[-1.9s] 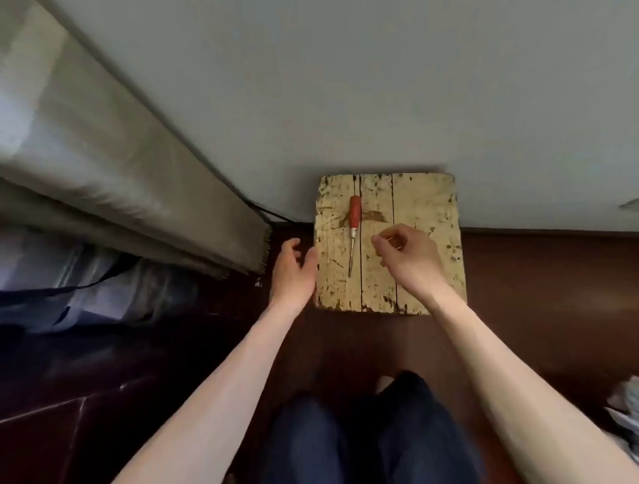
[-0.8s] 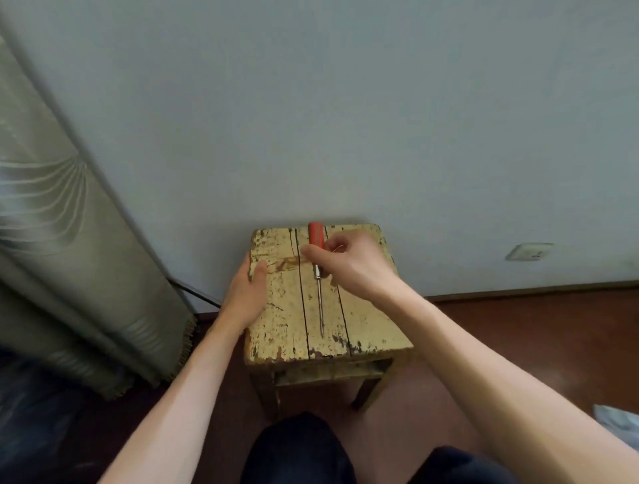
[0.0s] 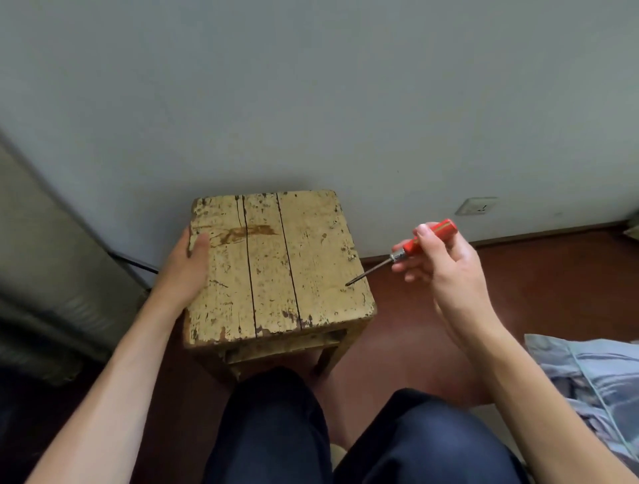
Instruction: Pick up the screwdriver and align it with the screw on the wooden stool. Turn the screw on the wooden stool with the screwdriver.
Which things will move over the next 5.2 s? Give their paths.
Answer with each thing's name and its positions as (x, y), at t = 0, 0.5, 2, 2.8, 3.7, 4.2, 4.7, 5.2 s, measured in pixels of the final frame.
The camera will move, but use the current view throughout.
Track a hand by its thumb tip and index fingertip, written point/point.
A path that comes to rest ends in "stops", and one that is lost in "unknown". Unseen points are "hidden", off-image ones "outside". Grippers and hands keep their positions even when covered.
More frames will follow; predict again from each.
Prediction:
red-handled screwdriver: (409, 248) (414, 242) (394, 255) (393, 255) (383, 254) (375, 240) (380, 244) (377, 247)
left hand: (204, 230)/(203, 222) (205, 231)/(205, 230) (284, 214)/(259, 196) stops
right hand: (421, 228)/(417, 237) (423, 220)/(422, 230) (404, 234)/(405, 236) (405, 233)/(405, 236) (383, 240)/(387, 228) (386, 226)/(370, 188) (390, 235)/(383, 208) (389, 243)/(377, 206)

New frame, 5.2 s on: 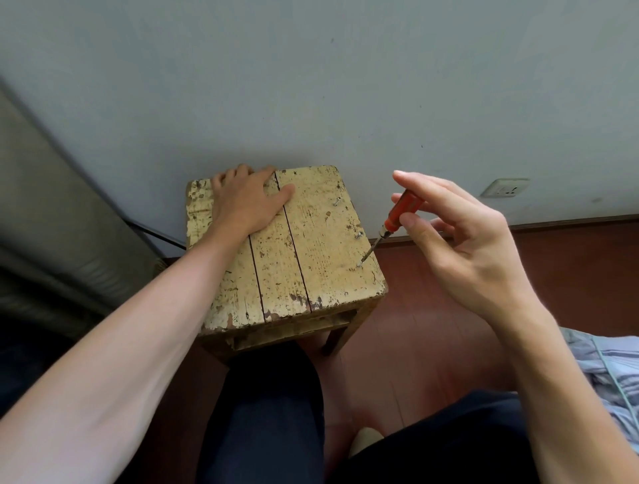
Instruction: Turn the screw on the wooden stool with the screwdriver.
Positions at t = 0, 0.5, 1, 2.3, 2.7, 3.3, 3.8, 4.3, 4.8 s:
right hand: (406, 219)/(396, 176) (399, 218)/(395, 186) (403, 224)/(392, 183) (406, 226)/(395, 182) (401, 224)/(400, 179) (407, 225)/(395, 184) (400, 229)/(393, 190) (404, 225)/(399, 186) (402, 230)/(391, 188)

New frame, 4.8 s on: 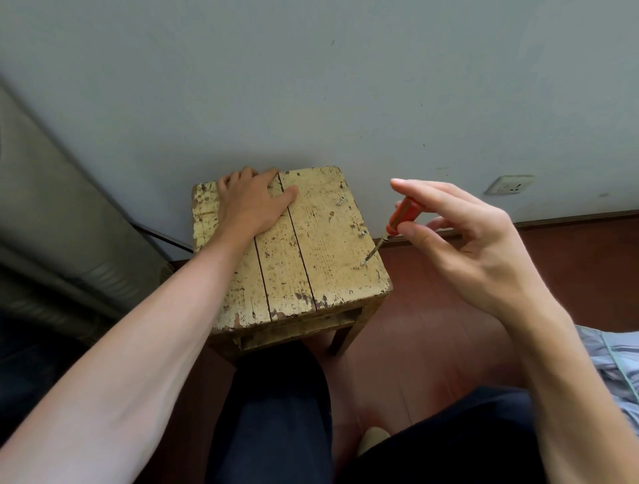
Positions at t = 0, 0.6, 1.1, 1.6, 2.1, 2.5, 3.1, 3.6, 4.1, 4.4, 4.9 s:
right hand: (405, 228)/(393, 186) (400, 228)/(400, 189) (410, 232)/(397, 186) (406, 228)/(397, 191) (414, 236)/(393, 193) (410, 233)/(401, 194) (415, 234)/(395, 193) (408, 227)/(405, 207) (415, 229)/(403, 192) (406, 230)/(405, 200) (412, 232)/(404, 197)

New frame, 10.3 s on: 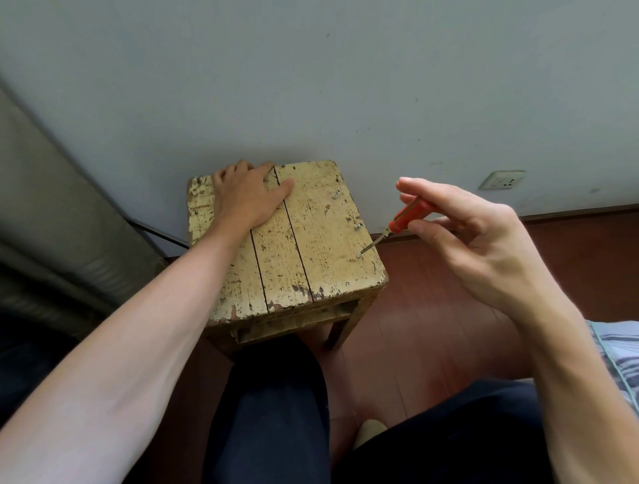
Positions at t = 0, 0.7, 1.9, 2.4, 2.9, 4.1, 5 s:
right hand: (415, 226)/(401, 186) (411, 222)/(399, 185) (408, 230)/(395, 186) (399, 222)/(397, 200) (409, 224)/(395, 190) (396, 220)/(393, 191) (396, 221)/(391, 189)

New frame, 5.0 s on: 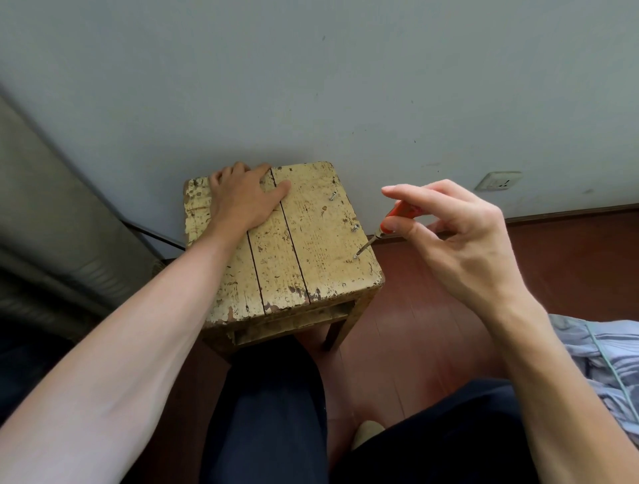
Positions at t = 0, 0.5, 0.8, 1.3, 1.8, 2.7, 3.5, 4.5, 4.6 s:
right hand: (392, 222)/(386, 190) (397, 224)/(392, 191) (399, 222)/(390, 186) (393, 226)/(388, 198) (404, 227)/(393, 193) (402, 224)/(393, 196) (398, 231)/(385, 191) (399, 225)/(387, 195) (389, 224)/(384, 196)

